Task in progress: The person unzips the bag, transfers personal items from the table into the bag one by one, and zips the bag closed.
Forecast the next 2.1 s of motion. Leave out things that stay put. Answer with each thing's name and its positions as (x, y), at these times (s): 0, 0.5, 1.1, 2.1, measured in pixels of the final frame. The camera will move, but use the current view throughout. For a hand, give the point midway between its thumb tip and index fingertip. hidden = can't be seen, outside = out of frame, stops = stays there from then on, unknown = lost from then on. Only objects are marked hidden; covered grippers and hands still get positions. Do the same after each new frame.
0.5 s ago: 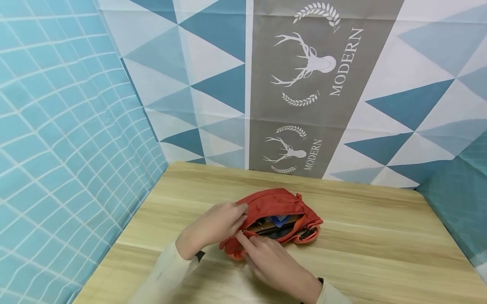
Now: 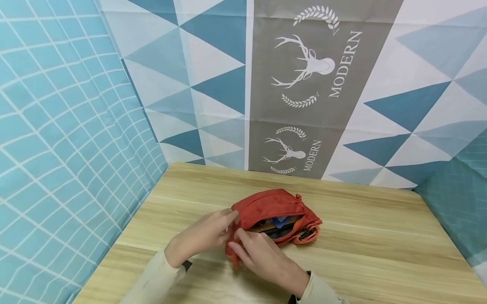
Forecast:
right hand: (229, 246) (238, 238) (254, 233) unknown

